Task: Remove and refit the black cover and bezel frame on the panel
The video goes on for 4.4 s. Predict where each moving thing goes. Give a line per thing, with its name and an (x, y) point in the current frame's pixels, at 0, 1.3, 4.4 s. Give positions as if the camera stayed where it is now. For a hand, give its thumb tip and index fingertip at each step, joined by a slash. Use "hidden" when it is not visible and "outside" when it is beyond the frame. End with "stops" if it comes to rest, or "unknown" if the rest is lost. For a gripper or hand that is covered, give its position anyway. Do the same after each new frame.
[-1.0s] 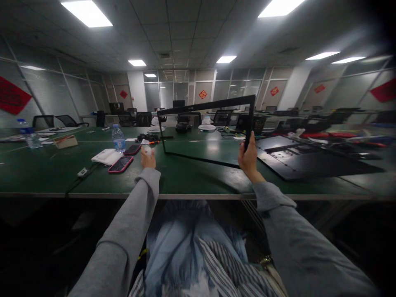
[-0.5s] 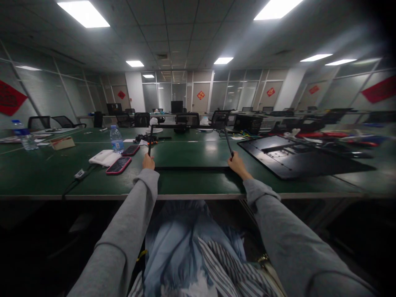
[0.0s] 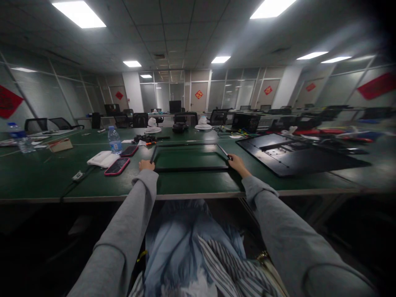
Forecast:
black rectangular bezel frame: (191, 157) (190, 157) (192, 136)
left hand: (155, 162)/(152, 162) (168, 162)/(162, 162) (164, 156)/(160, 155)

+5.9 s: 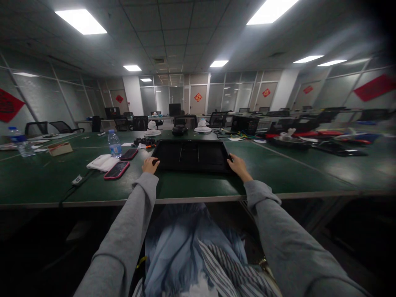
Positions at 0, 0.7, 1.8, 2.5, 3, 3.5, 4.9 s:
black rectangular bezel frame: (191, 155) (192, 155) (193, 157) (193, 159) (190, 160) (190, 161) (196, 162)
left hand: (160, 162)/(158, 160) (156, 161)/(154, 161) (154, 165)/(152, 164) (157, 166)/(154, 165) (153, 165)/(151, 166) (154, 165)/(150, 166) (188, 168)/(186, 166)
right hand: (229, 159)/(230, 154) (231, 158)/(231, 154) (231, 162)/(232, 158) (230, 164)/(233, 160) (229, 164)/(229, 159) (230, 166)/(229, 160) (197, 166)/(197, 164)

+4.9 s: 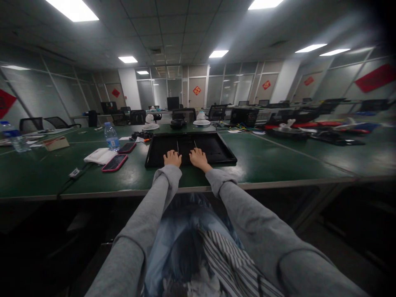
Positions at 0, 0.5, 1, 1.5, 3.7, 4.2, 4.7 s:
black rectangular bezel frame: (189, 149) (189, 150) (189, 149) (184, 148) (268, 137) (205, 130) (183, 134)
black monitor back cover panel: (189, 150) (189, 150) (189, 150) (184, 149) (271, 145) stops
left hand: (181, 156)/(179, 154) (178, 157)/(179, 152) (178, 157)/(179, 152) (149, 148)/(151, 146) (134, 154)/(135, 154) (137, 151)/(136, 151) (144, 149)/(142, 149)
right hand: (190, 154)/(190, 152) (193, 154)/(193, 147) (192, 154)/(193, 150) (217, 147)/(220, 143) (264, 143)/(279, 129) (230, 137)/(239, 126) (227, 140)/(233, 129)

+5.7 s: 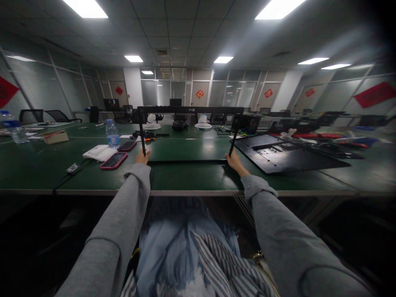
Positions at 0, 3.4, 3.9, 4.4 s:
black rectangular bezel frame: (189, 135) (191, 129) (194, 137) (189, 146)
black monitor back cover panel: (286, 154) (220, 149) (189, 151) (189, 151)
left hand: (150, 150)/(147, 150) (161, 152)/(157, 150) (163, 155)/(159, 153) (162, 161)/(159, 158)
right hand: (227, 155)/(229, 150) (238, 155)/(239, 147) (239, 141)/(234, 143) (228, 151)/(228, 147)

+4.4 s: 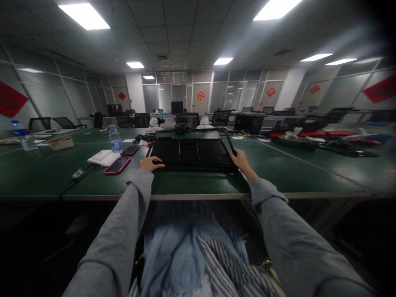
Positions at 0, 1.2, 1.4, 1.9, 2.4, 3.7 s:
left hand: (164, 166)/(161, 162) (155, 158)/(153, 159) (153, 158)/(151, 159) (152, 161)/(151, 158) (151, 158)/(150, 160) (179, 154)/(177, 152)
right hand: (231, 153)/(230, 150) (228, 157)/(227, 154) (229, 157)/(228, 154) (230, 158)/(229, 154) (230, 158)/(230, 157) (203, 151)/(206, 149)

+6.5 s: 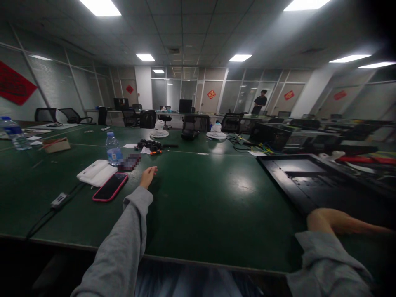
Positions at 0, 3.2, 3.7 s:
black rectangular bezel frame: hidden (203, 171) (207, 153)
left hand: (155, 165)/(157, 167) (175, 182)/(170, 179) (173, 174)/(168, 173)

